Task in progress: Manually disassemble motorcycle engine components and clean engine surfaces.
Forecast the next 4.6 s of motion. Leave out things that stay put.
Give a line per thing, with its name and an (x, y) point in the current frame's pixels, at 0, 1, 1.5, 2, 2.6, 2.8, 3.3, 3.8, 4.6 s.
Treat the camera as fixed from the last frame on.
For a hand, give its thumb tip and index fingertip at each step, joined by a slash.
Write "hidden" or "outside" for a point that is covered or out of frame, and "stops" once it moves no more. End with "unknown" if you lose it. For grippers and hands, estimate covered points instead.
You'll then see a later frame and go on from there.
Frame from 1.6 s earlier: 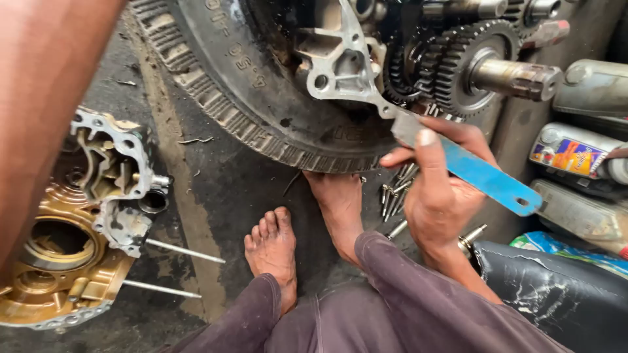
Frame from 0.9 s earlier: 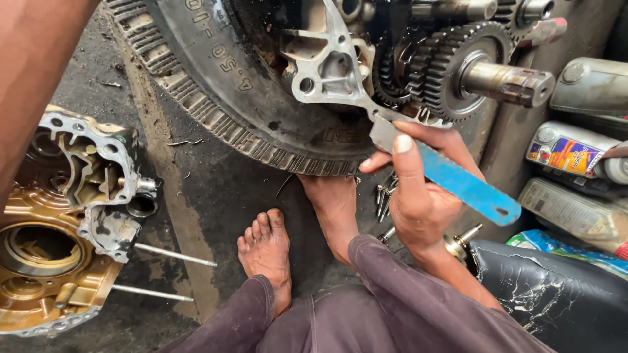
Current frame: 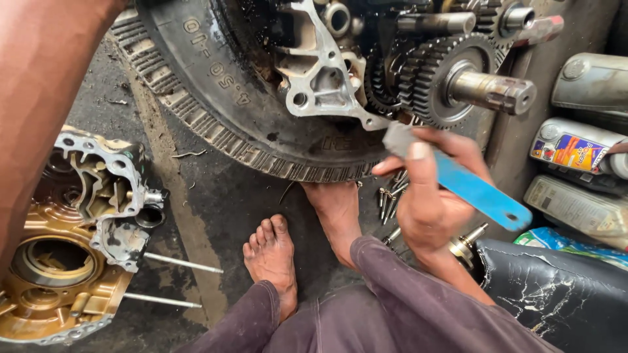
blue hacksaw blade: (457, 179) (419, 171) (424, 173) (421, 171) (425, 174) (403, 193) (390, 189) (382, 192) (397, 184)
crankcase half with transmission gears: (402, 34) (402, 36) (403, 33) (413, 32) (414, 29) (416, 29) (417, 33) (412, 31) (419, 36)
right hand: (421, 147)/(422, 131) (381, 135)/(379, 122) (389, 132)/(384, 120) (387, 133)/(382, 119) (382, 137)/(380, 113) (375, 138)/(380, 120) (392, 150)/(368, 114) (375, 142)/(358, 114) (400, 137)/(373, 109)

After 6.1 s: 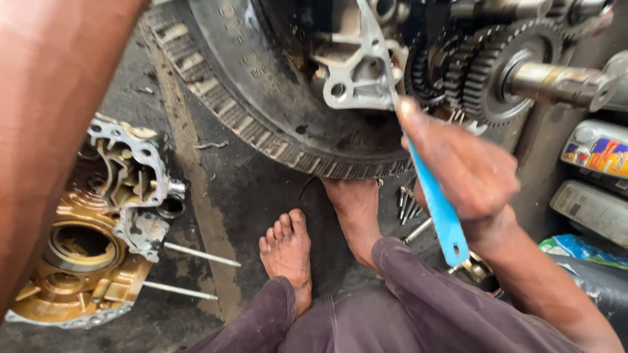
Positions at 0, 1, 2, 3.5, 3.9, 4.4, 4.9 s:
blue hacksaw blade: (428, 183) (428, 161) (432, 166) (413, 173) (435, 193) (483, 161) (478, 151)
crankcase half with transmission gears: (440, 27) (433, 1) (434, 5) (439, 8) outside (444, 3) (439, 9)
right hand: (428, 136)/(409, 106) (425, 110)/(405, 77) (419, 115)/(405, 88) (414, 123)/(394, 89) (408, 145)/(395, 114) (426, 126)/(411, 115) (428, 123)/(409, 127)

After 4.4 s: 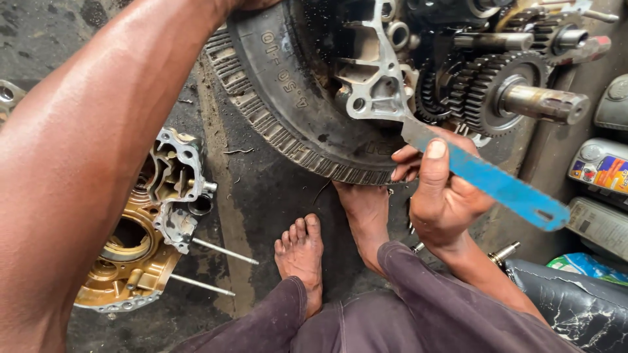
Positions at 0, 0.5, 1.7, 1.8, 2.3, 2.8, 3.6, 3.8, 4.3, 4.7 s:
blue hacksaw blade: (485, 177) (480, 169) (459, 159) (457, 158) (455, 155) (455, 146) (394, 189) (383, 214) (392, 202) (380, 203)
crankcase half with transmission gears: (451, 35) (447, 40) (445, 44) (445, 40) (450, 40) (458, 40) (458, 44) (459, 37) (468, 44) (461, 45)
right hand: (436, 145)/(423, 135) (439, 143)/(421, 145) (418, 136)/(388, 136) (418, 135)/(386, 139) (415, 132)/(388, 129) (409, 124)/(378, 126) (378, 139)/(354, 118) (370, 176)/(346, 150) (371, 157)/(356, 129) (372, 160)/(357, 127)

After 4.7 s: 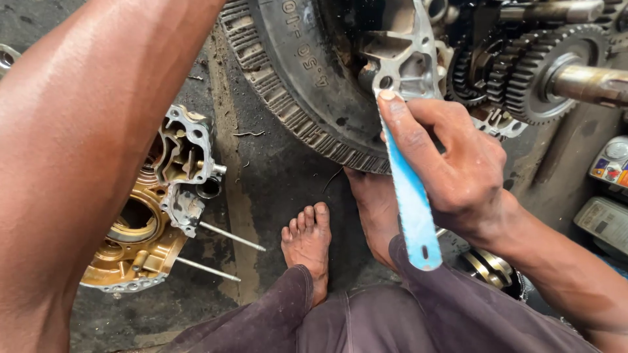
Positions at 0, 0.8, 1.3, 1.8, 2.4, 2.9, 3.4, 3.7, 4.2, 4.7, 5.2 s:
blue hacksaw blade: (407, 183) (443, 163) (436, 137) (435, 148) (448, 148) (461, 159) (464, 140) (444, 157) (445, 149) (431, 158) (437, 151)
crankcase half with transmission gears: (491, 22) (489, 2) outside (505, 0) outside outside outside (503, 1) (504, 1) (504, 6) (504, 8)
right hand: (398, 135)/(389, 94) (408, 96)/(391, 68) (397, 75)/(396, 62) (395, 81)/(389, 68) (401, 79)/(390, 66) (408, 84)/(397, 73) (402, 78)/(398, 64) (397, 89)/(393, 82) (395, 83)/(395, 69) (392, 93)/(389, 80) (401, 86)/(395, 71)

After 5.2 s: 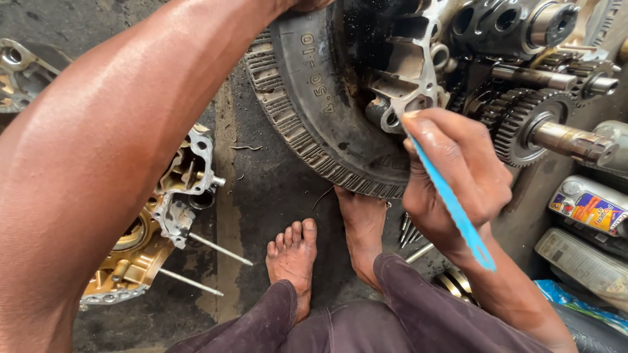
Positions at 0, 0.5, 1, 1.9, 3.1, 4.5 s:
blue hacksaw blade: (444, 190) (431, 202) (435, 210) (498, 176) (474, 177) (469, 174)
crankcase half with transmission gears: (491, 59) (488, 53) (486, 54) (488, 54) (479, 61) (471, 61)
right hand: (415, 129)/(414, 118) (413, 135)/(404, 124) (409, 144)/(406, 134) (427, 146)/(418, 146) (419, 152)/(420, 142) (420, 150)/(415, 142)

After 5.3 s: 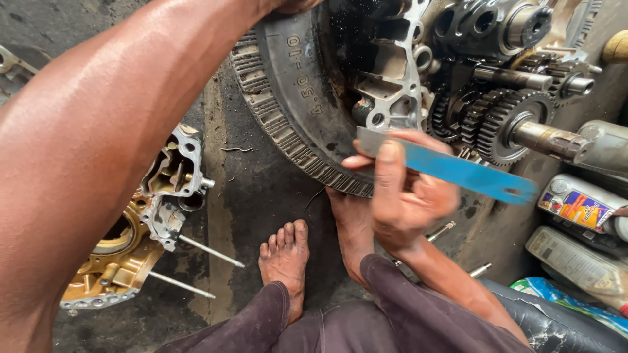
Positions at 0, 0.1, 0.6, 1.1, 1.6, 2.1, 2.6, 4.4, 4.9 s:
blue hacksaw blade: (447, 168) (449, 171) (462, 171) (487, 204) (387, 254) (431, 184) (442, 178) (405, 205) (452, 307)
crankcase half with transmission gears: (472, 61) (469, 61) (470, 67) (461, 72) (460, 73) (460, 66) (465, 68) (447, 64) (474, 40)
left hand: (290, 247)/(297, 230) (291, 255)/(298, 227) (291, 252)/(296, 234) outside/(327, 6) outside/(347, 4) outside/(344, 2) outside/(334, 4) outside outside
right hand: (391, 144)/(395, 130) (400, 150)/(398, 136) (408, 147)/(409, 133) (421, 160)/(426, 143) (361, 206)/(360, 184) (412, 136)/(414, 120) (414, 135)/(418, 117) (404, 162)/(393, 141) (416, 300)/(416, 286)

